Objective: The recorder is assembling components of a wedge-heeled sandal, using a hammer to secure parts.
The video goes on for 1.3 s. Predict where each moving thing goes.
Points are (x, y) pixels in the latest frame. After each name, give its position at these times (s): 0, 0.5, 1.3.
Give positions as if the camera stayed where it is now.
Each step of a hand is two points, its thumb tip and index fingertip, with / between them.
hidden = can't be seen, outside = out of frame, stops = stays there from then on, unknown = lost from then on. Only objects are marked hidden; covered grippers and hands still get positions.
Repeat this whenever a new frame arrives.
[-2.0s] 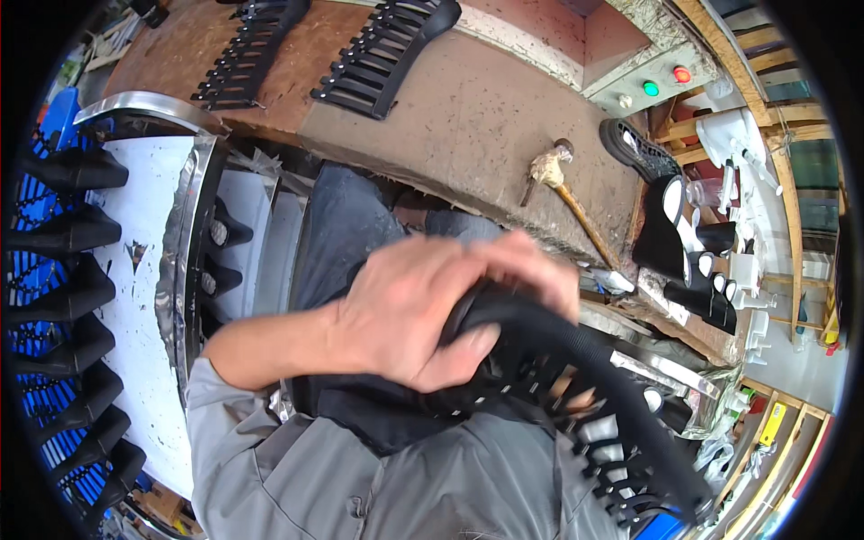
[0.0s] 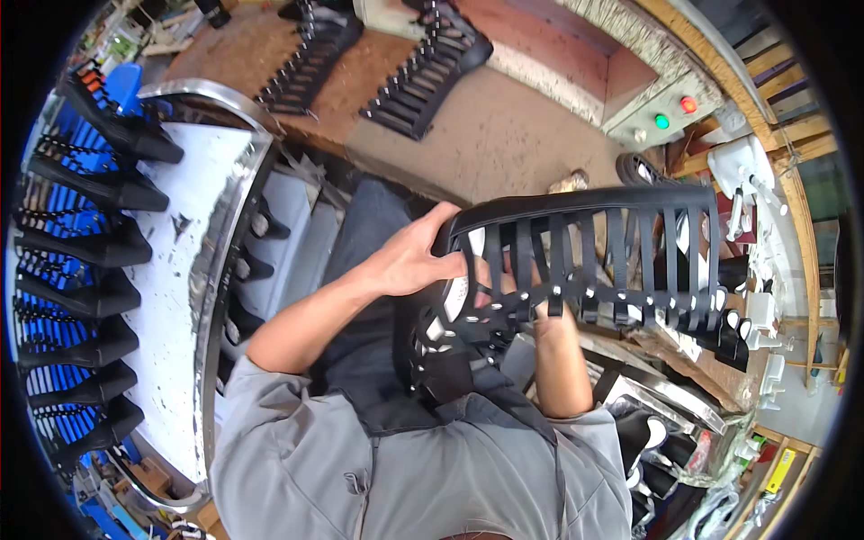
black tall gladiator wedge sandal: (520, 263) (333, 356) (330, 346)
left hand: (470, 259)/(467, 224) (396, 338)/(427, 280) (399, 283)/(432, 239)
right hand: (489, 275)/(486, 262) (429, 345)/(440, 269) (440, 341)/(465, 263)

